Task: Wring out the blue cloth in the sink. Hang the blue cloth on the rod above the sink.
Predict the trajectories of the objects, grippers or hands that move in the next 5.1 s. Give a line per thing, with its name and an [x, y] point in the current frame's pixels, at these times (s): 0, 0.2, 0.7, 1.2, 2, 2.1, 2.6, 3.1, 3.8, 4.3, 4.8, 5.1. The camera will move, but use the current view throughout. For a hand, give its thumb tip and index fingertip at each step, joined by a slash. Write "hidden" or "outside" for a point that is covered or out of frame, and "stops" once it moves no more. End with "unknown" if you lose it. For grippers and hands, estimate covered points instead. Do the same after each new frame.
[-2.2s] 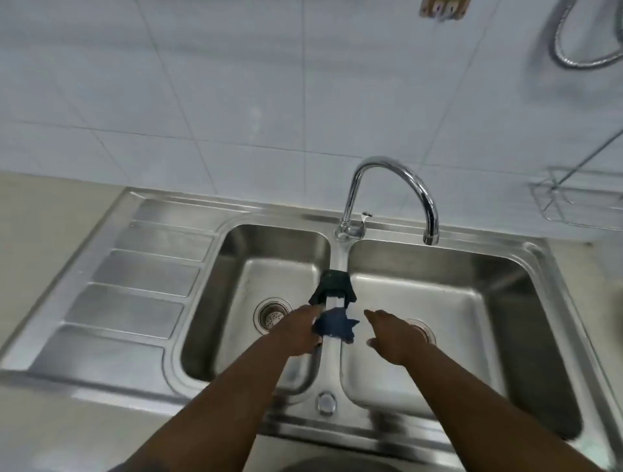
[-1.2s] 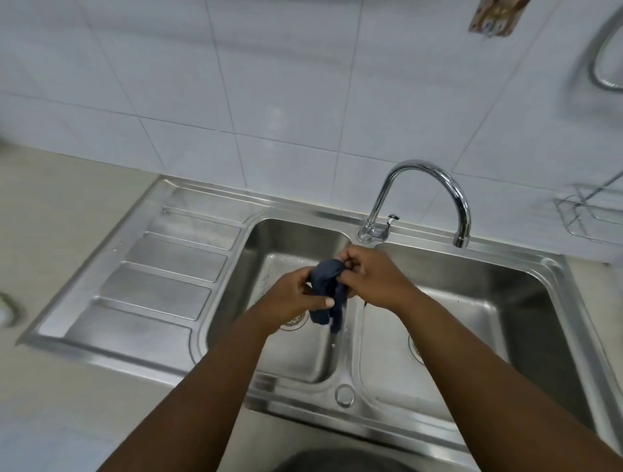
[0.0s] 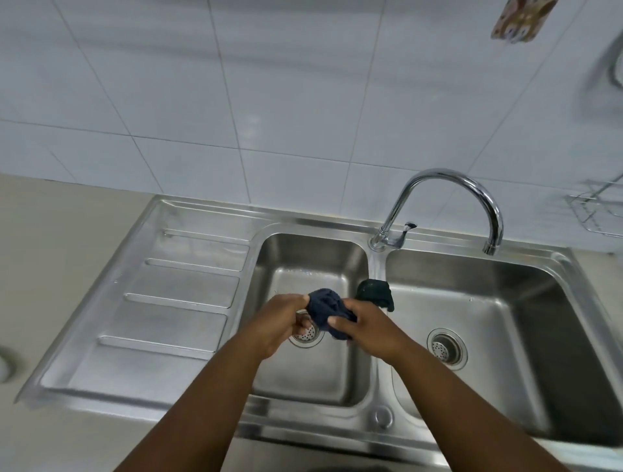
blue cloth: [328, 310] [331, 314] [325, 343] [319, 338] [325, 335] [324, 336] [318, 339] [335, 316] [323, 318] [338, 303] [333, 288] [315, 217]
left hand: [306, 299]/[316, 305] [310, 318]/[310, 297] [305, 338]/[304, 333] [315, 353]/[310, 347] [318, 332]/[312, 330] [317, 342]/[316, 335] [318, 371]/[307, 351] [322, 312]/[326, 314] [303, 285]/[311, 288] [328, 291]/[325, 284] [270, 276]/[267, 278] [226, 174]/[235, 166]
right hand: [328, 320]/[328, 318] [336, 319]/[333, 325] [317, 358]/[318, 357] [320, 347]/[326, 336] [331, 339]/[331, 344] [333, 330]/[328, 319] [325, 335]/[322, 321] [338, 309]/[331, 304] [335, 290]/[324, 293] [360, 232]/[356, 244] [404, 249]/[395, 246] [477, 173]/[462, 161]

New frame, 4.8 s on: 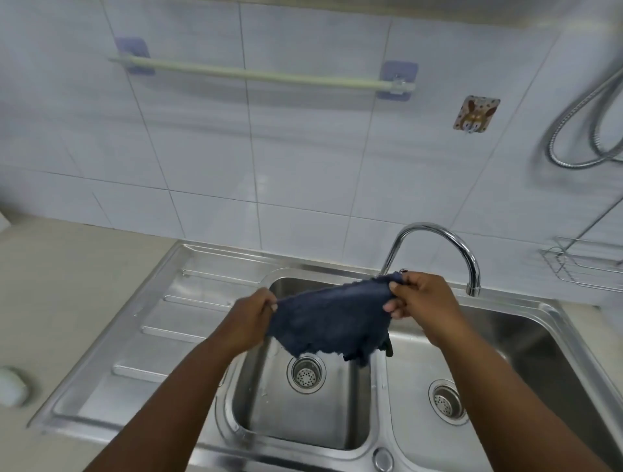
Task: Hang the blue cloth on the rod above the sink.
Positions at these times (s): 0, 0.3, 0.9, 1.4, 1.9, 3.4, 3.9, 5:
blue cloth: [334, 318] [319, 251] [326, 253] [312, 348] [311, 361] [282, 137] [281, 134] [249, 127]
left hand: [280, 306]/[277, 309] [258, 217]/[264, 211] [238, 223]/[246, 216] [247, 277]/[251, 273] [244, 329]/[252, 327] [220, 67]/[218, 46] [219, 56]/[199, 66] [176, 92]/[166, 63]
right hand: [395, 286]/[387, 283] [440, 221]/[429, 213] [436, 230]/[425, 223] [404, 289]/[395, 290] [395, 322]/[389, 325] [332, 109]/[326, 66] [323, 62]/[349, 70] [282, 93]/[279, 72]

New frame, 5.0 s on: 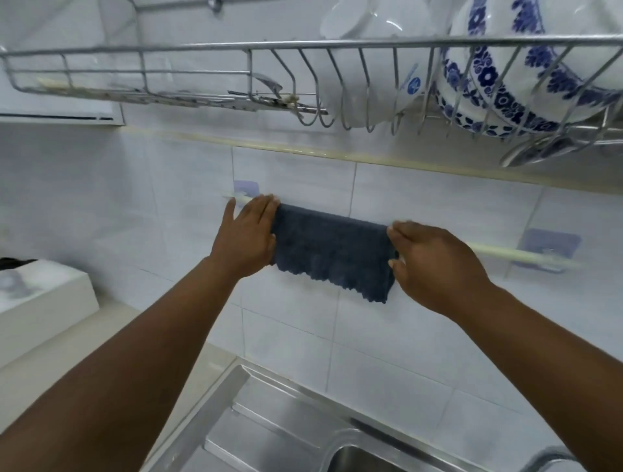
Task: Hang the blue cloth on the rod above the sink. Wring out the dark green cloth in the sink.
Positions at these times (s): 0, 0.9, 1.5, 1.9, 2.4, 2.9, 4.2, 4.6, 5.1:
blue cloth: [333, 250] [306, 245] stops
left hand: [276, 233]/[273, 205] [383, 437]/[372, 407] outside outside outside outside outside outside outside
right hand: [394, 254]/[391, 228] outside/[481, 447] outside outside outside outside outside outside outside

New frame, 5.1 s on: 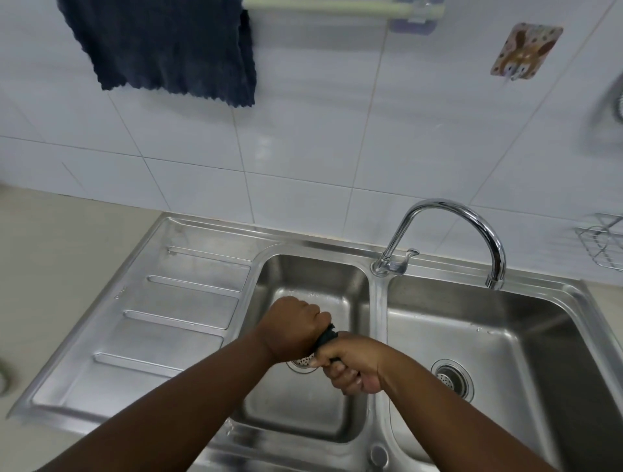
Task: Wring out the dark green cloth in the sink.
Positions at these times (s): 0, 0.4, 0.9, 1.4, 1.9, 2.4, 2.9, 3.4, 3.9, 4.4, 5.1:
dark green cloth: [326, 338] [325, 346] [321, 360] [320, 326] [323, 322] [308, 304] [337, 320] [362, 349] [373, 332] [314, 253] [299, 270]
left hand: [324, 333]/[314, 330] [314, 349]/[304, 354] [318, 380]/[316, 370] [308, 320]/[309, 316] [266, 306]/[275, 301] [188, 265]/[199, 262] [261, 314]/[248, 291] [371, 293]/[363, 297] [303, 339]/[298, 336] [210, 220]/[218, 206] [207, 242]/[212, 228]
right hand: [313, 369]/[326, 362] [335, 353]/[339, 359] [330, 364]/[331, 359] [342, 321]/[332, 309] [365, 306]/[364, 309] [420, 293]/[421, 302] [382, 274]/[380, 272] [382, 264]/[378, 272] [412, 247]/[409, 260] [438, 206]/[433, 217] [439, 213]/[430, 224]

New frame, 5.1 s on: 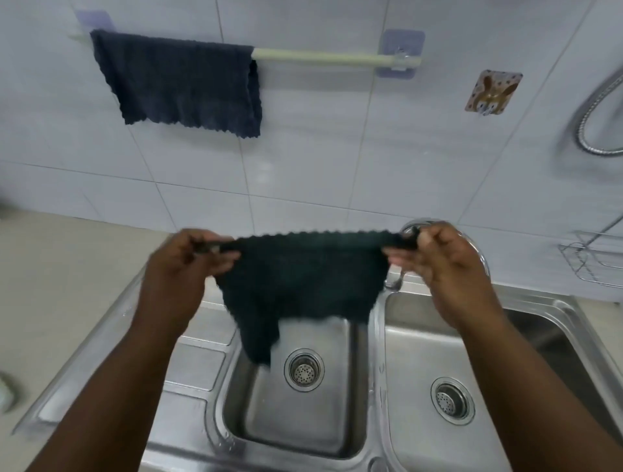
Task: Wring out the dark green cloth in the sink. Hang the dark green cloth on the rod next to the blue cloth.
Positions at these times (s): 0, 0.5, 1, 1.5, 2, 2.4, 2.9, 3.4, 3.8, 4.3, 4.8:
dark green cloth: [300, 280] [295, 363] [309, 339] [292, 276] [294, 124] [293, 59] [293, 98] [293, 102] [295, 98] stops
left hand: [218, 256]/[223, 242] [224, 294]/[230, 291] [228, 330]/[233, 333] [212, 250]/[216, 248] [195, 51]/[197, 48] outside [223, 34]/[216, 34] [227, 31]/[213, 42] [231, 43]/[222, 48] [232, 45]/[224, 47] [223, 66]/[224, 41]
right hand: [422, 228]/[415, 238] [395, 280]/[393, 294] [389, 315]/[392, 328] [392, 264]/[391, 257] [403, 54]/[408, 41] [367, 37]/outside [376, 33]/[374, 41] [374, 27]/[366, 9] [375, 50]/[369, 30] [365, 66]/[360, 49] [378, 76]/[376, 53]

